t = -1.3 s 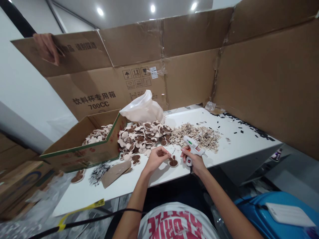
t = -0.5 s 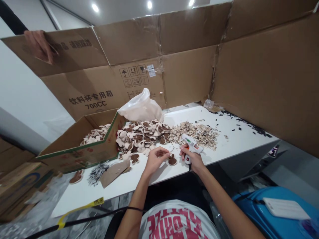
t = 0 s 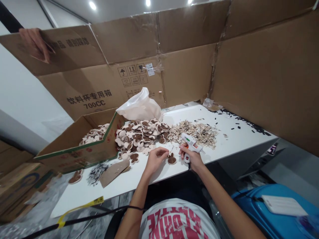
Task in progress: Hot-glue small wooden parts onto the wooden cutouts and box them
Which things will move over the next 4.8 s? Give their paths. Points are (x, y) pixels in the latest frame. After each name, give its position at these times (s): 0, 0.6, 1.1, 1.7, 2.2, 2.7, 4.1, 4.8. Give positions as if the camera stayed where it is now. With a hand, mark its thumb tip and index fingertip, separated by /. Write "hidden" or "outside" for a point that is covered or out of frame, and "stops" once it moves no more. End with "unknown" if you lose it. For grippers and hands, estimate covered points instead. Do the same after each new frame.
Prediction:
small pale wooden bow piece: (169, 154) (171, 154) (171, 154) hidden hidden hidden (164, 163) (164, 163)
left hand: (170, 153)/(169, 153) (171, 155)/(171, 156) (171, 155)/(171, 156) (170, 158)/(173, 156) stops

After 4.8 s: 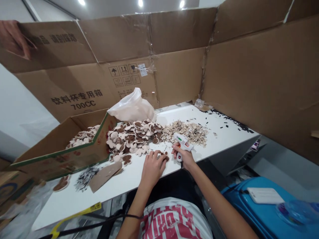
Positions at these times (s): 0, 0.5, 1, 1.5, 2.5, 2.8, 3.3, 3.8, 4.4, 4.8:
brown and cream wooden cutout: (164, 157) (164, 157) (169, 156) (168, 159) (157, 163) (157, 163) (157, 163) (157, 163) (156, 159) (153, 154)
left hand: (165, 161)/(167, 157) (164, 159)/(168, 154) (168, 160)/(170, 154) (165, 161)/(167, 157) (155, 152)/(155, 154) (148, 147)/(148, 146) (142, 153)/(141, 154) (138, 156)/(132, 154) (160, 159)/(158, 158) (156, 154)/(152, 150)

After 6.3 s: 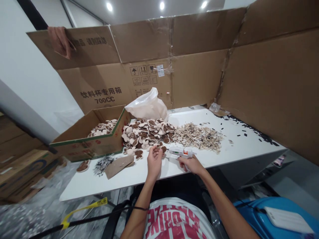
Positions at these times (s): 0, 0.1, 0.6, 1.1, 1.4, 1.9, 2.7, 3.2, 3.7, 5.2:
white hot glue gun: (183, 153) (183, 153) (183, 153) (183, 153) (186, 150) (187, 148) (196, 146) stops
brown and cream wooden cutout: (161, 149) (162, 149) (162, 149) (160, 148) (165, 151) (176, 157) (183, 148) stops
left hand: (161, 149)/(159, 147) (161, 149)/(159, 147) (162, 149)/(159, 147) (160, 149)/(157, 146) (164, 150)/(162, 147) (172, 155)/(173, 153) (169, 155)/(172, 153) (177, 157)/(177, 158) (183, 169)/(182, 169) (179, 149)/(177, 148)
right hand: (179, 159)/(181, 166) (179, 159)/(181, 165) (179, 159)/(182, 165) (178, 158)/(181, 164) (180, 152)/(179, 157) (179, 152)/(181, 155) (186, 145)/(189, 148) stops

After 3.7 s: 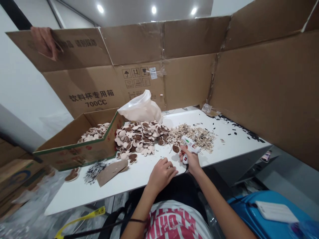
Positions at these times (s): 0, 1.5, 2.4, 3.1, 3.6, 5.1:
left hand: (178, 171)/(176, 171) (173, 151)/(171, 149) (175, 155)/(173, 153) (174, 154)/(172, 153) (173, 153)/(171, 153) (175, 153)/(175, 158)

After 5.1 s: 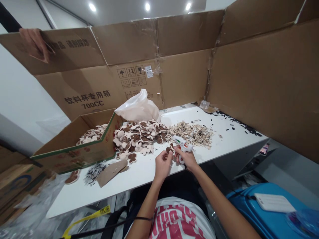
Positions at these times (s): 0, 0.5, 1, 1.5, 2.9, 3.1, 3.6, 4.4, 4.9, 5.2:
left hand: (173, 151)/(173, 156) (173, 152)/(173, 157) (173, 152)/(173, 157) (169, 150)/(167, 159) (169, 150)/(167, 159) (167, 150)/(168, 158) (167, 150)/(168, 158) (163, 149)/(165, 154) (161, 148)/(163, 155) (165, 148)/(165, 156)

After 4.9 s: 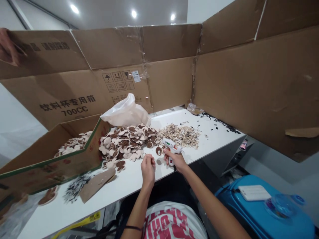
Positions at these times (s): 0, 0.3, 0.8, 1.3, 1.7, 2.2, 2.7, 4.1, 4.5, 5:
brown and cream wooden cutout: (121, 165) (121, 165) (121, 165) (121, 165) (121, 165) (121, 165) (121, 165) (121, 165) (121, 166) (155, 159)
left hand: (151, 154)/(153, 161) (154, 154)/(155, 162) (156, 155)/(152, 157) (162, 157)/(161, 158) (163, 158)/(162, 159) (155, 154)/(155, 159) (159, 155)/(160, 161) (116, 162)/(111, 168) (126, 166)/(127, 162) (157, 153)/(154, 151)

